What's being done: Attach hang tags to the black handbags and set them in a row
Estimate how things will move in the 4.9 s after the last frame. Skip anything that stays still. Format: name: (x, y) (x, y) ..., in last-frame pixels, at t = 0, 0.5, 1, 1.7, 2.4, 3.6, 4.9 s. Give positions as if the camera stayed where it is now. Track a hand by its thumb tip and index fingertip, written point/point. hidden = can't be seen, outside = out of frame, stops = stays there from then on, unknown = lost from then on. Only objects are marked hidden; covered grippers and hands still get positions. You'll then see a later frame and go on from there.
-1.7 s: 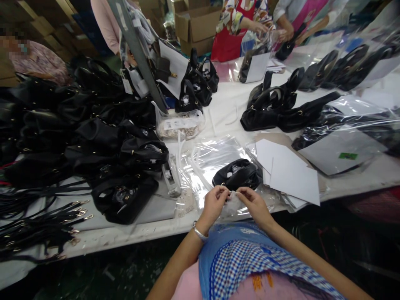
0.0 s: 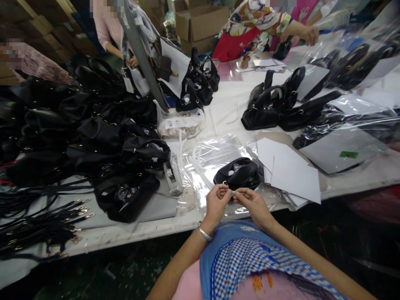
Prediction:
white hang tag with string: (235, 198) (235, 198) (233, 196) (233, 195) (232, 195) (233, 195) (255, 193)
left hand: (232, 191)/(229, 188) (233, 191)/(229, 188) (232, 189)/(228, 187) (231, 188)/(227, 187) (231, 188)/(228, 187) (231, 193)/(230, 188) (236, 184)/(232, 181)
right hand: (236, 193)/(236, 192) (236, 193)/(235, 193) (236, 191)/(235, 192) (235, 191)/(234, 191) (235, 190)/(234, 190) (233, 191)/(232, 189) (259, 194)/(255, 191)

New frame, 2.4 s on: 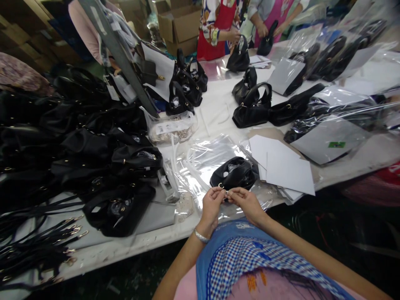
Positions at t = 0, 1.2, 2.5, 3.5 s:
white hang tag with string: (227, 197) (228, 198) (250, 193) (251, 175)
left hand: (226, 191)/(223, 190) (226, 196)/(225, 190) (231, 186)/(227, 183) (246, 177)/(244, 177)
right hand: (230, 193)/(229, 192) (229, 194)/(228, 191) (254, 193)/(251, 191) (261, 172)/(258, 166)

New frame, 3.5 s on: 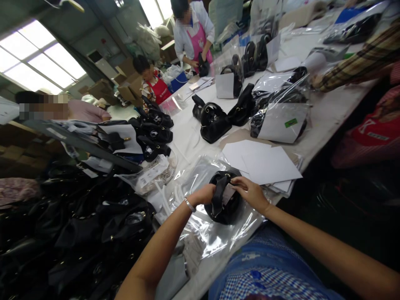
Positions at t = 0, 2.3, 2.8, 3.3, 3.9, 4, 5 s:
black handbag with gold rings: (225, 197) (223, 196) (225, 197) (226, 197) (225, 197) (225, 197) (233, 200)
white hang tag with string: (227, 194) (226, 193) (229, 198) (229, 198) (222, 202) (222, 200) (217, 201)
left hand: (223, 199)/(222, 200) (226, 191)/(222, 191) (225, 191)/(224, 192) (229, 211)/(225, 204) (226, 213)/(216, 195) (219, 213)/(213, 197) (206, 203)/(205, 189)
right hand: (234, 187)/(230, 181) (239, 196)/(233, 191) (239, 209)/(226, 202) (238, 204)/(229, 203) (238, 202)/(227, 198) (239, 200)/(229, 196) (229, 206)/(216, 205)

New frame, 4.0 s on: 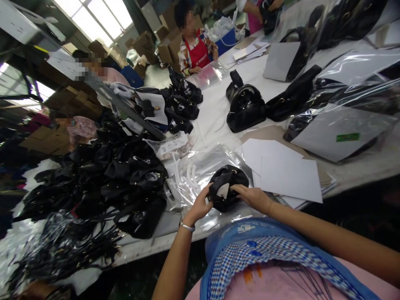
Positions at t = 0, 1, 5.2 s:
black handbag with gold rings: (229, 187) (220, 190) (235, 177)
left hand: (215, 200)/(215, 185) (208, 187)/(212, 176) unknown
right hand: (238, 197)/(230, 190) (227, 197)/(217, 192) (239, 194)/(241, 197)

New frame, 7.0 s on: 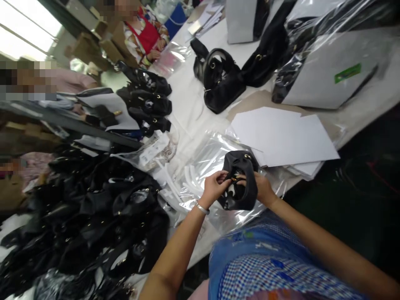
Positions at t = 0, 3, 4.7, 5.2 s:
black handbag with gold rings: (239, 180) (226, 172) (226, 165) (226, 165)
left hand: (231, 181)/(229, 175) (199, 165)/(208, 163) unknown

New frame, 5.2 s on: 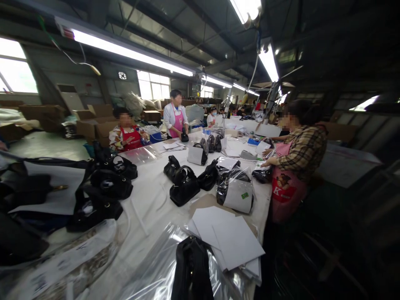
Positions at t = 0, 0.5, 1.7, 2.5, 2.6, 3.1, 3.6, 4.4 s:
black handbag with gold rings: (193, 269) (193, 269) (195, 278) (189, 274) (188, 275) (190, 280) (193, 283) (201, 225)
white foam strip: hidden hidden (194, 262) (188, 263) (188, 264) (189, 269) hidden hidden

